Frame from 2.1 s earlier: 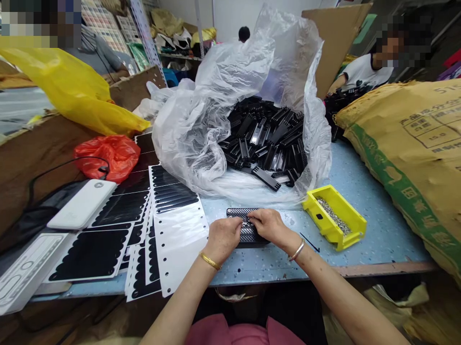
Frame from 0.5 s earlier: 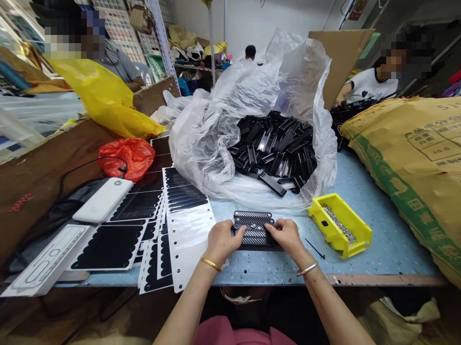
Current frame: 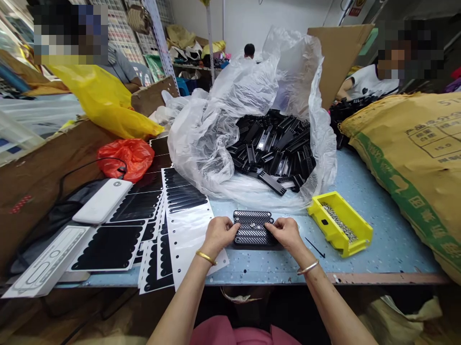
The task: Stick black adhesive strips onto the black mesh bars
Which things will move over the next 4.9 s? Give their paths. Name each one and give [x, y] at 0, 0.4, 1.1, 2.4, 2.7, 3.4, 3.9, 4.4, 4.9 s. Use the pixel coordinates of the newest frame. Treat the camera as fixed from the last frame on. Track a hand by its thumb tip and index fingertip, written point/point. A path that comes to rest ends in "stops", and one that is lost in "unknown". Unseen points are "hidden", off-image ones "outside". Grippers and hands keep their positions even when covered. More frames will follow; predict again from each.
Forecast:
right hand: [266, 223]/[273, 233] [266, 223]/[273, 233] [270, 224]/[275, 231] [269, 224]/[275, 230] [270, 223]/[276, 229] [270, 225]/[277, 230] [270, 224]/[277, 230] [273, 224]/[277, 231] [278, 221]/[277, 226]

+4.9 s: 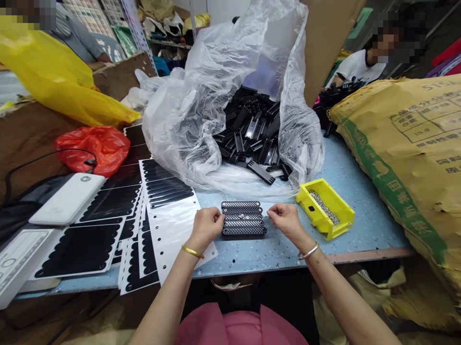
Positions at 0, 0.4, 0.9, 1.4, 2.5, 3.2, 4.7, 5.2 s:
left hand: [223, 215]/[221, 223] [220, 213]/[220, 222] [226, 204]/[226, 205] [226, 204]/[227, 204] [217, 212]/[218, 215] [219, 218]/[224, 222] [218, 214]/[220, 220] [215, 223]/[220, 217]
right hand: [266, 211]/[266, 215] [263, 206]/[261, 208] [258, 208]/[256, 209] [253, 210]/[251, 211] [277, 222]/[274, 223] [268, 217]/[262, 217] [259, 208]/[255, 209] [243, 216]/[244, 220]

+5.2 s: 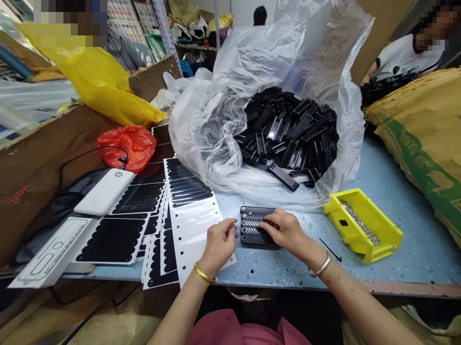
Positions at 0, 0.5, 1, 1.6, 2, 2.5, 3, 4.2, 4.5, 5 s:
pair of black mesh bars: [259, 238] [259, 238] [259, 238] [259, 238] [259, 238] [267, 245] [265, 255] stops
black mesh bar: [257, 224] [257, 224] [257, 224] [257, 224] [257, 224] [264, 228] [265, 224] [265, 233] [266, 232] [266, 239]
left hand: [234, 227]/[239, 221] [236, 229]/[242, 224] [239, 223]/[242, 228] [245, 221]/[244, 231] [246, 225]/[247, 230] [250, 240]/[248, 224] [249, 261]/[253, 247] [245, 233]/[245, 236] [244, 237]/[248, 235] [244, 262]/[246, 234]
right hand: [263, 222]/[264, 227] [268, 220]/[264, 228] [268, 215]/[265, 218] [268, 214]/[264, 218] [287, 217]/[289, 227] [283, 223]/[294, 241] [282, 247]/[286, 255] [284, 234]/[290, 233] [288, 237]/[284, 229] [294, 266]/[290, 239]

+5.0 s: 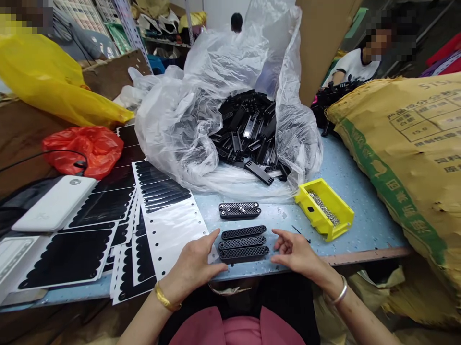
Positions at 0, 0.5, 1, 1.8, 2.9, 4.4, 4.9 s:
pair of black mesh bars: [243, 249] [241, 231] stops
black mesh bar: [243, 233] [240, 219] stops
left hand: [223, 259]/[225, 231] [221, 239]/[221, 212] [224, 239]/[226, 224] [229, 215]/[233, 218] [225, 217]/[219, 226] stops
right hand: [270, 254]/[266, 231] [259, 237]/[258, 215] [262, 229]/[260, 215] [251, 213]/[246, 215] [252, 216]/[259, 219] [257, 216]/[262, 221] [256, 216]/[263, 221]

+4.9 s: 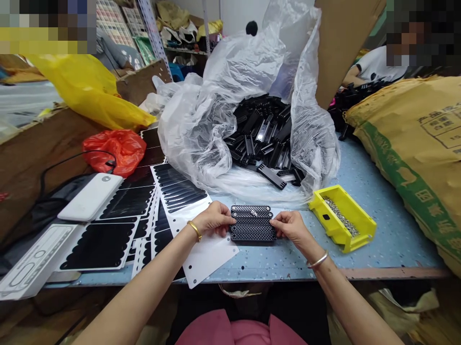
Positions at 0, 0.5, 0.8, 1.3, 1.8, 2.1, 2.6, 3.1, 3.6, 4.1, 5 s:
left hand: [238, 221]/[231, 224] [237, 222]/[231, 223] [241, 210]/[245, 209] [251, 212]/[255, 212] [246, 216]/[248, 219] [242, 231]/[247, 229] [243, 230]/[245, 232] [234, 228]/[235, 228] [240, 227]/[231, 236] [238, 226]/[230, 237] [239, 227]/[229, 230]
right hand: [268, 220]/[274, 226] [269, 220]/[274, 226] [268, 213]/[266, 214] [257, 213]/[253, 215] [260, 213]/[258, 216] [260, 226]/[255, 230] [260, 229]/[255, 230] [275, 224]/[274, 226] [265, 225]/[271, 234] [269, 226]/[273, 232] [268, 227]/[275, 233]

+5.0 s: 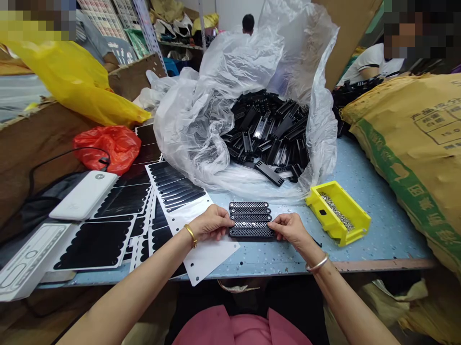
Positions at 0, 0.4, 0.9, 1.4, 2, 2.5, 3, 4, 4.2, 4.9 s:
left hand: [238, 224]/[228, 226] [238, 224]/[228, 227] [237, 222]/[236, 221] [244, 228]/[244, 235] [237, 228]/[226, 239] [239, 225]/[230, 238] [239, 227]/[230, 238] [238, 227]/[229, 239] [238, 227]/[230, 236] [242, 229]/[229, 234]
right hand: [266, 223]/[273, 229] [265, 224]/[273, 228] [265, 221]/[264, 223] [258, 228]/[254, 228] [267, 228]/[276, 238] [261, 228]/[277, 240] [263, 229]/[278, 241] [268, 230]/[274, 238] stops

